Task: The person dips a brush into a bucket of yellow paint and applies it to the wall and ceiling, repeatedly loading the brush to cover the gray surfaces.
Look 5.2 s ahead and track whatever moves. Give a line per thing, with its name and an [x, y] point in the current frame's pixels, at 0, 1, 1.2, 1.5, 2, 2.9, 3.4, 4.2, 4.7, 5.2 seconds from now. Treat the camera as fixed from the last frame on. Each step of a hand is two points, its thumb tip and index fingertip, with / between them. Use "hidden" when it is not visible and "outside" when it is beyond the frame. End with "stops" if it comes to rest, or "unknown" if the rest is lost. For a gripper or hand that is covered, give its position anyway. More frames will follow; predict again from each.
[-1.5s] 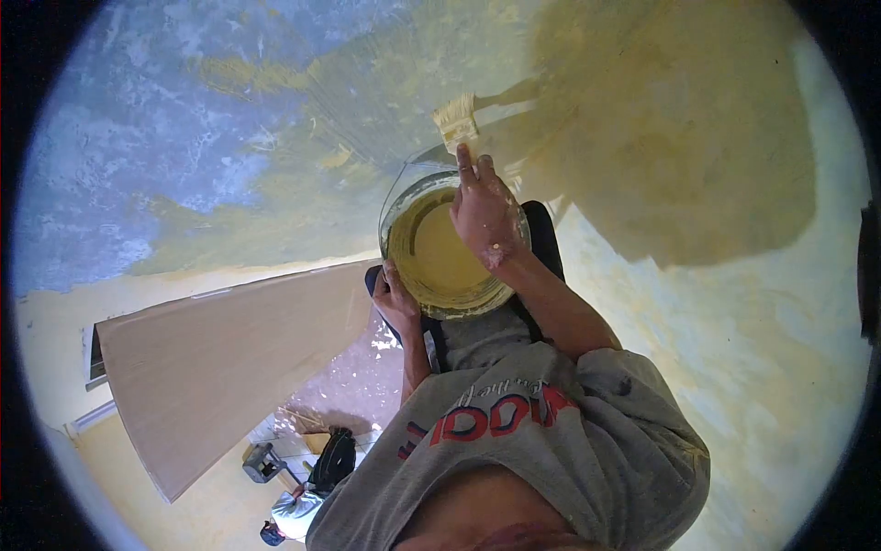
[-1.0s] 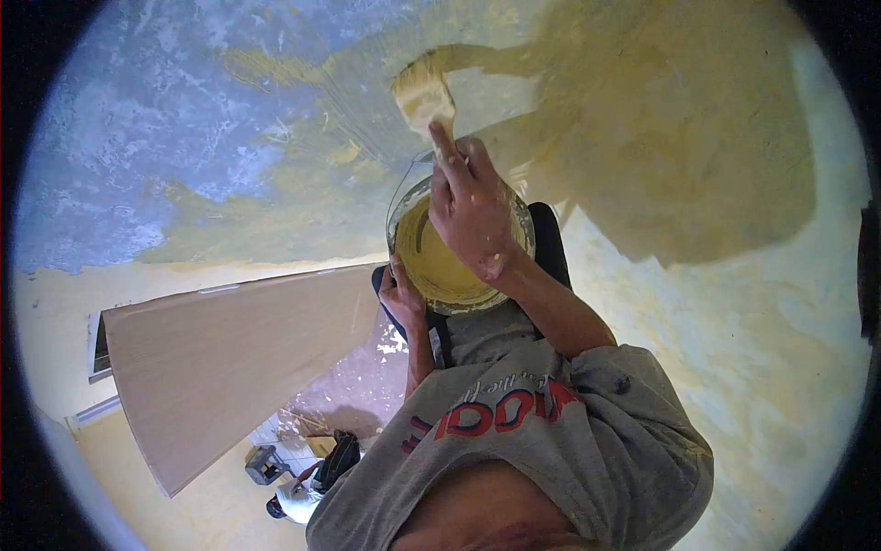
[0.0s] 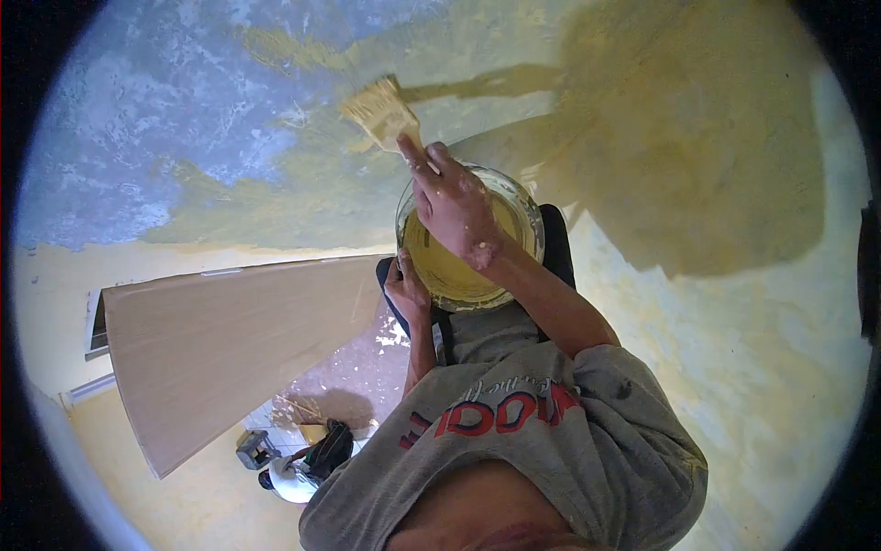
paintbrush with red handle: [398, 132] [619, 67] [554, 127] [591, 87] hidden hidden hidden outside hidden [352, 80]
right hand: [422, 189]/[409, 134] [612, 96]/[623, 69] [555, 153]/[559, 130] [602, 110]/[596, 95] unknown

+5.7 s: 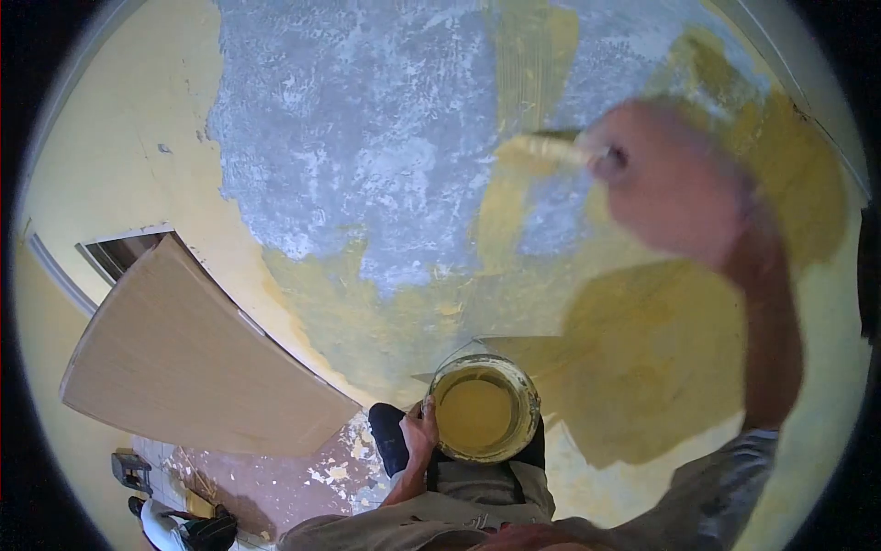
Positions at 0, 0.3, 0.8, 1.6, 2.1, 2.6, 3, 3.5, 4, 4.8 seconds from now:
paintbrush with red handle: [567, 150] [626, 5] [531, 293] [546, 338] [479, 410] [461, 408] [468, 411] [532, 355] [743, 106] [758, 186]
right hand: [596, 170]/[587, 166] [619, 157]/[605, 112] [521, 348]/[539, 303] [562, 368]/[565, 340] [488, 417]/[491, 405] [472, 411]/[476, 408] [479, 412]/[484, 410] [555, 375]/[551, 362] [746, 191]/[756, 133] [763, 228]/[763, 203]

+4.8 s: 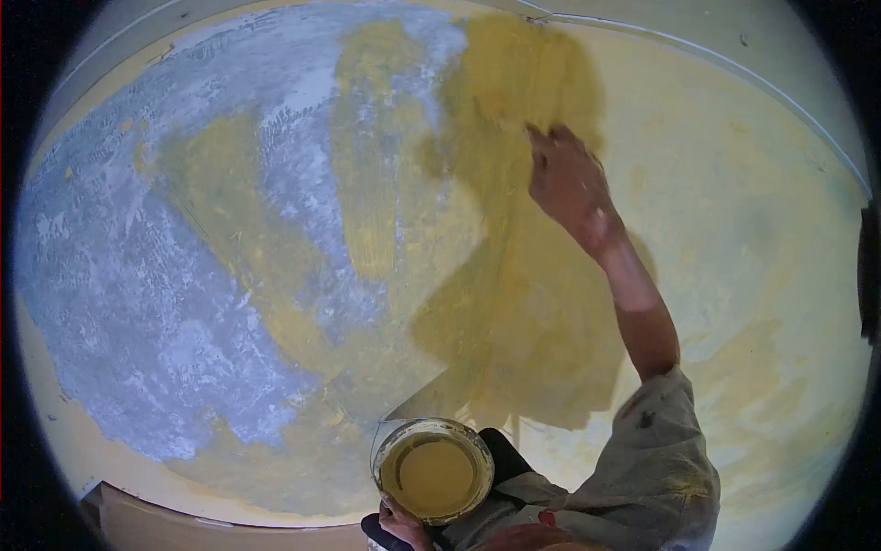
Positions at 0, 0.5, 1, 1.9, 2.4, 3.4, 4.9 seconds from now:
paintbrush with red handle: [518, 121] [524, 89] [578, 111] [512, 177] [481, 154] [460, 252] [561, 130]
right hand: [546, 155]/[533, 132] [549, 130]/[532, 105] [595, 138]/[584, 114] [545, 189]/[527, 168] [515, 206]/[503, 176] [493, 297]/[478, 260] [556, 150]/[551, 132]

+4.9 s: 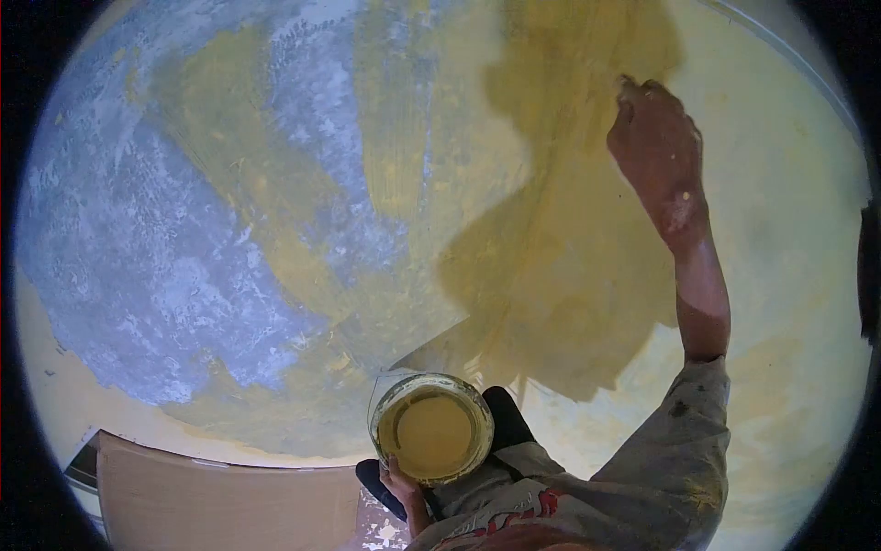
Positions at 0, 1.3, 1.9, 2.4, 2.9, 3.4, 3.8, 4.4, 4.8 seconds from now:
paintbrush with red handle: [619, 83] [592, 88] [561, 164] [518, 193] [473, 224] [463, 157] [466, 296] [467, 400] [446, 419]
right hand: [612, 103]/[607, 83] [602, 121]/[598, 110] [588, 173]/[588, 169] [648, 1]/outside [501, 271]/[491, 229] [501, 187]/[500, 175] [479, 171]/[472, 145] [486, 408]/[475, 394] [450, 406]/[454, 401]

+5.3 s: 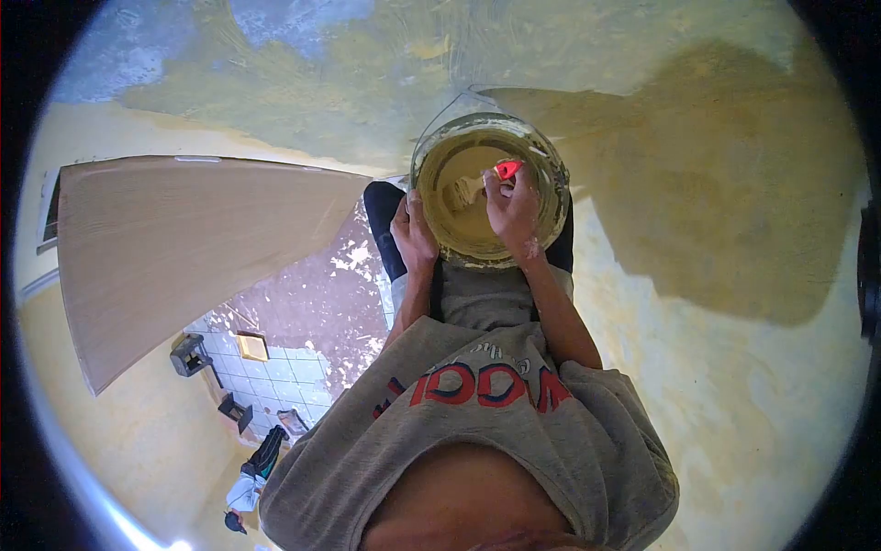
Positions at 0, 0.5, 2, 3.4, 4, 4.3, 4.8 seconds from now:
paintbrush with red handle: [483, 182] [480, 185] [486, 185] [713, 130] hidden hidden hidden
left hand: [410, 196]/[429, 190] [414, 196]/[429, 191] [411, 195]/[428, 190] [412, 202]/[425, 192] [410, 204]/[417, 198] [409, 194]/[406, 183] [416, 203]/[419, 194]
right hand: [487, 172]/[499, 169] [488, 174]/[497, 172] [505, 182]/[517, 174] [752, 176]/[752, 159] unknown

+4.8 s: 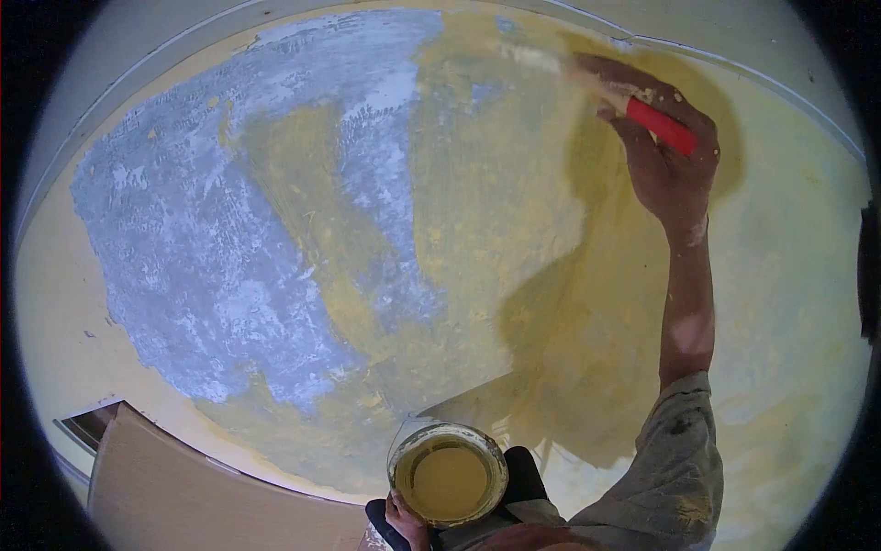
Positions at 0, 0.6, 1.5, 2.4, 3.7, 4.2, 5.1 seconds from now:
paintbrush with red handle: [592, 83] [612, 96] [583, 63] [584, 129] [501, 72] [505, 83] [366, 159]
right hand: [606, 106]/[593, 80] [623, 120]/[614, 97] [600, 83]/[593, 59] [600, 155]/[583, 133] [531, 91]/[512, 60] [511, 100]/[494, 69] [389, 181]/[372, 160]

